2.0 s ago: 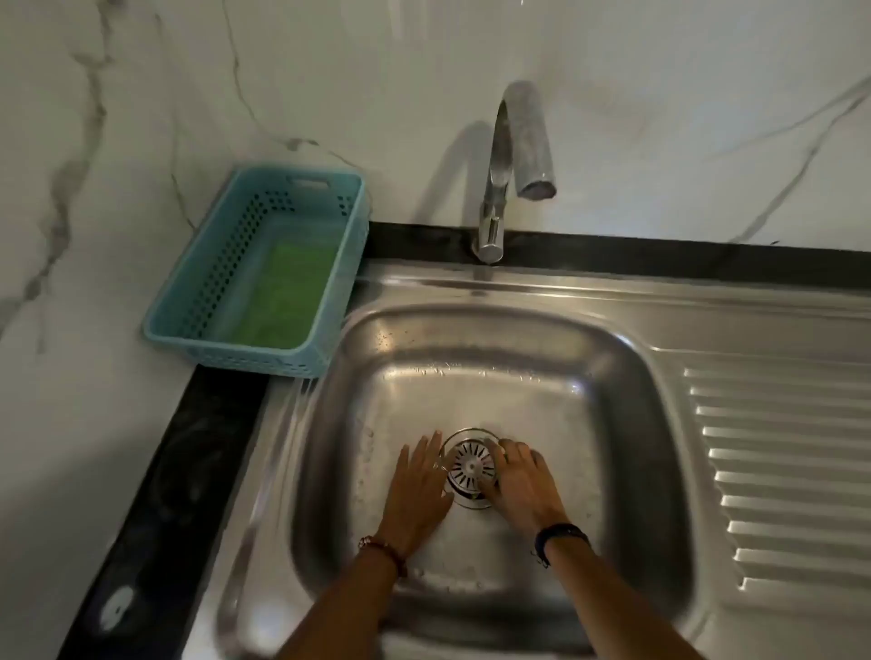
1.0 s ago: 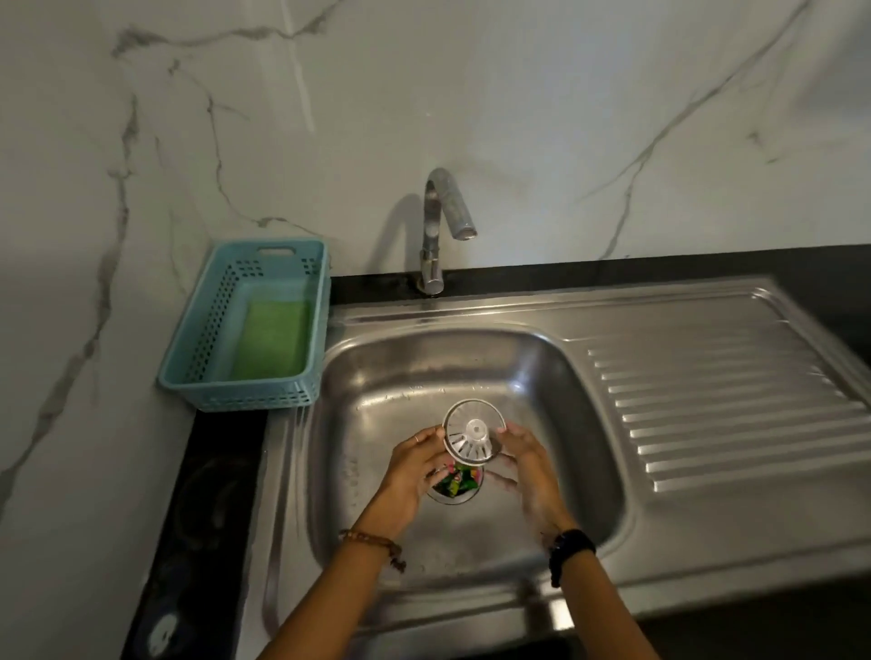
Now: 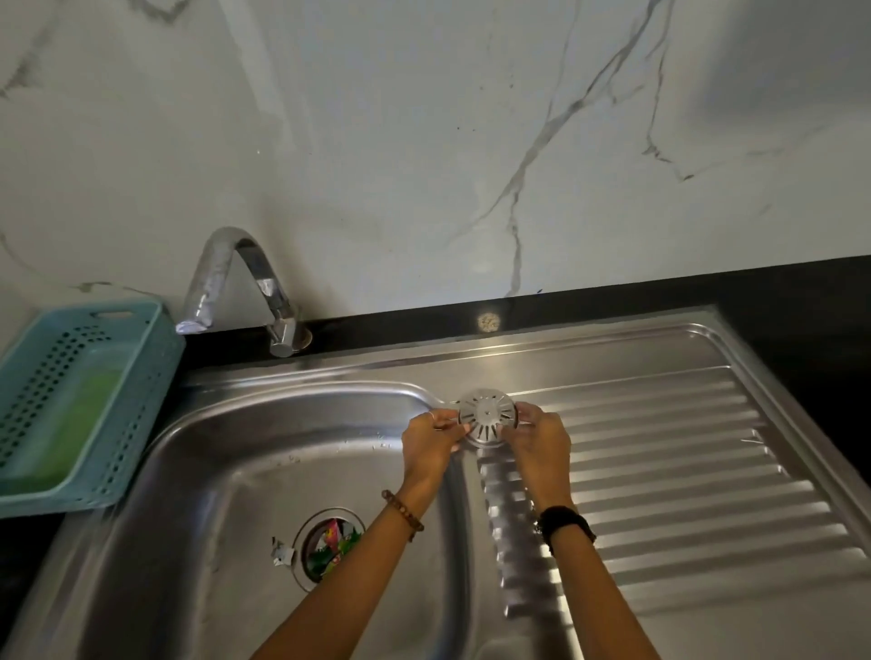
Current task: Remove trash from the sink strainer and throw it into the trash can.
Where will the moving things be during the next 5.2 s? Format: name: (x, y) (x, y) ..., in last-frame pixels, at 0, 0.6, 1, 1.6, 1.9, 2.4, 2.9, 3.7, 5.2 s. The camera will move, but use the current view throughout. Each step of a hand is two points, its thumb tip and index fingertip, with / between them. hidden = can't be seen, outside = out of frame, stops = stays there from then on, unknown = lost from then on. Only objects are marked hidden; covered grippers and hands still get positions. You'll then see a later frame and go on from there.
small white and green wrapper scrap: (282, 551) (282, 551) (275, 548) (271, 553) (177, 624) outside outside hidden hidden
silver foil wrapper scrap: hidden hidden hidden (319, 547) (245, 608) outside outside hidden hidden
left hand: (465, 426)/(464, 417) (419, 468)/(420, 469) (284, 550)/(262, 531) (262, 552)/(265, 546) (183, 622)/(166, 617) outside outside outside (313, 560)/(315, 552)
right hand: (503, 422)/(508, 403) (453, 436)/(456, 427) (339, 542)/(358, 551) (332, 547)/(339, 550) (261, 615)/(256, 620) outside outside outside (350, 527)/(345, 519)

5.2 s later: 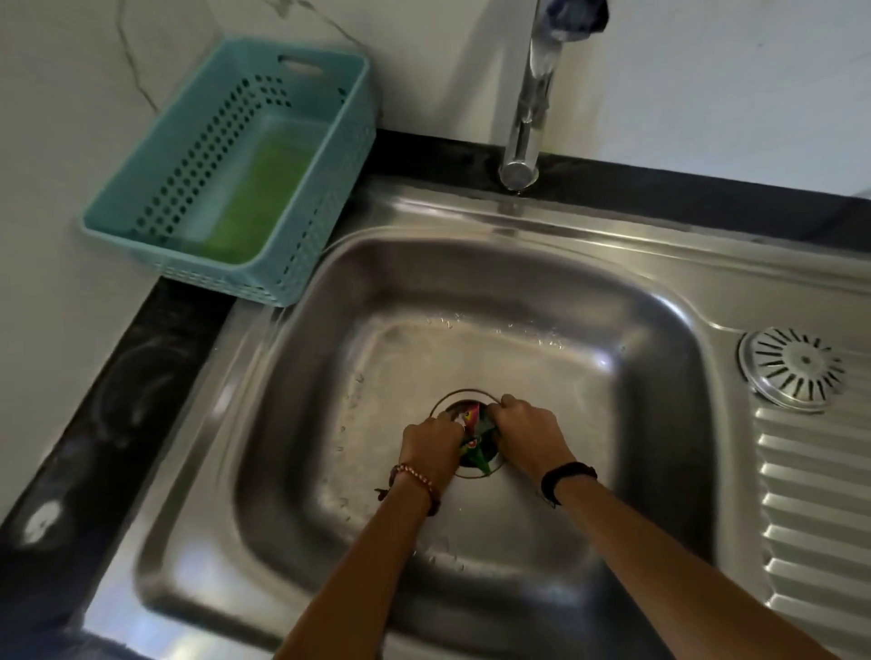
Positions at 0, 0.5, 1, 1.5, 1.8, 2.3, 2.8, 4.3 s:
green and yellow wrapper scrap: (474, 452) (452, 495) outside outside outside hidden hidden hidden
green and white wrapper scrap: hidden (495, 445) outside outside outside hidden hidden hidden
left hand: (452, 438)/(452, 428) (409, 481)/(415, 480) outside outside outside outside outside (397, 497)/(399, 491)
right hand: (499, 420)/(490, 408) (494, 459)/(487, 472) outside outside outside outside outside (435, 494)/(434, 502)

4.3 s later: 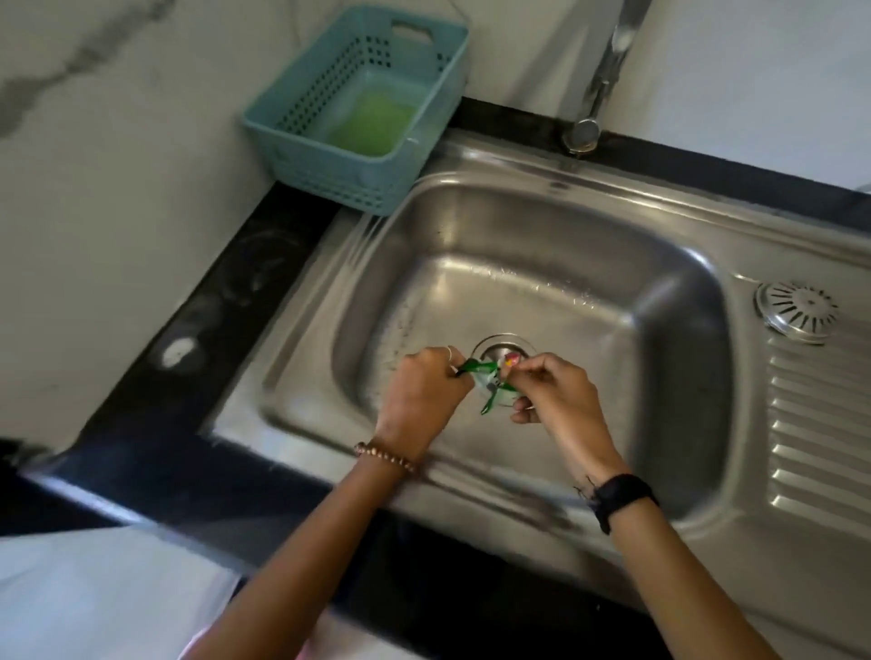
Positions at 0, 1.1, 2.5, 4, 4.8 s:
dark green wrapper scrap: (474, 366) outside hidden hidden hidden
thin green wrapper strip: (495, 391) outside hidden hidden hidden
small pink wrapper scrap: hidden hidden hidden (458, 342) outside
pink and yellow wrapper scrap: (512, 361) (512, 361) (512, 361) (500, 334) outside
left hand: (470, 373)/(468, 373) outside (483, 344)/(479, 352) (450, 343)/(450, 348) outside
right hand: (505, 370)/(505, 373) outside (533, 346)/(531, 362) (491, 336)/(493, 351) outside

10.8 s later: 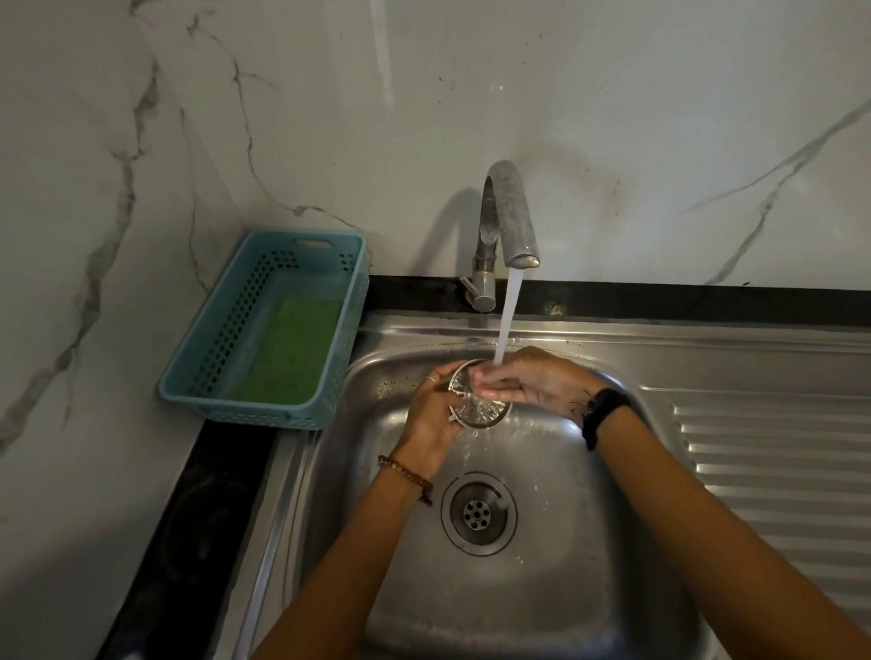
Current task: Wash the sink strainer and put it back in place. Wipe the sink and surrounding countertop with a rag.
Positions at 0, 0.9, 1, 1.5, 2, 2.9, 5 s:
round metal sink strainer: (478, 393) (485, 411) (489, 415) (491, 451) (479, 506) (479, 513) (478, 513)
left hand: (473, 404)/(472, 364) (477, 306)/(480, 266) (473, 349)/(475, 305) (463, 457)/(477, 442) (461, 491)/(457, 487) (459, 505)/(461, 496) unknown
right hand: (478, 379)/(470, 377) (505, 412)/(503, 409) (510, 409)/(508, 407) (512, 470)/(517, 456) (503, 497)/(508, 491) (498, 495)/(501, 496) (279, 231)/(297, 187)

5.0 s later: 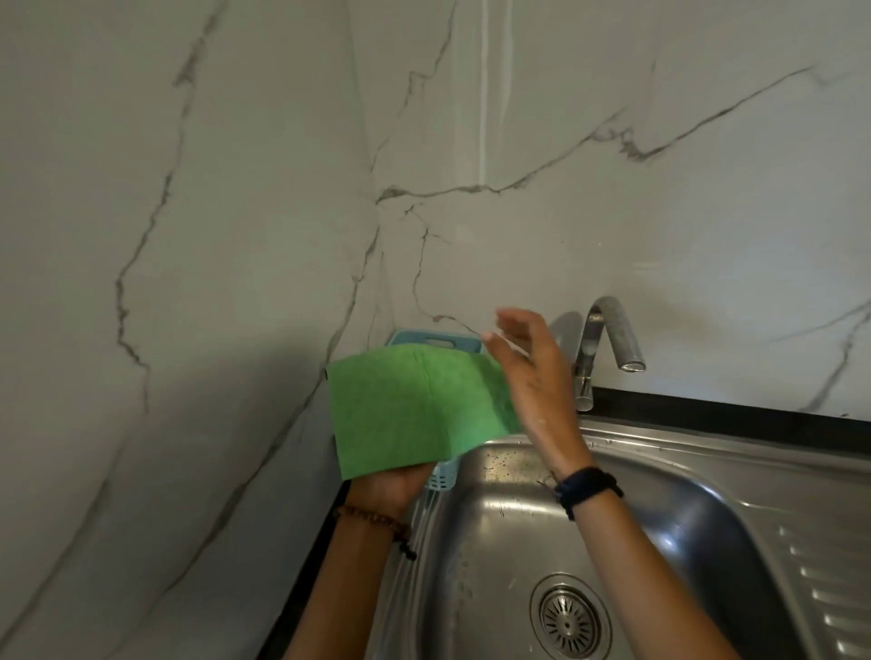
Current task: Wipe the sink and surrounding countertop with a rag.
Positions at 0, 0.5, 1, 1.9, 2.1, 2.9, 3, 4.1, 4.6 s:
green rag: hidden (556, 518) (580, 510) (462, 471) (475, 454) (569, 439) (605, 443) (671, 482) (833, 552)
teal plastic basket: (435, 343) (435, 343) (427, 399) (422, 389) (421, 392) (416, 400) stops
right hand: (485, 332)/(493, 308) (603, 496)/(590, 499) (668, 505)/(605, 475) (424, 500)/(427, 461) (434, 487)/(430, 456) (574, 464)/(576, 428) (612, 469)/(617, 434) (658, 462)/(661, 446) outside/(869, 504)

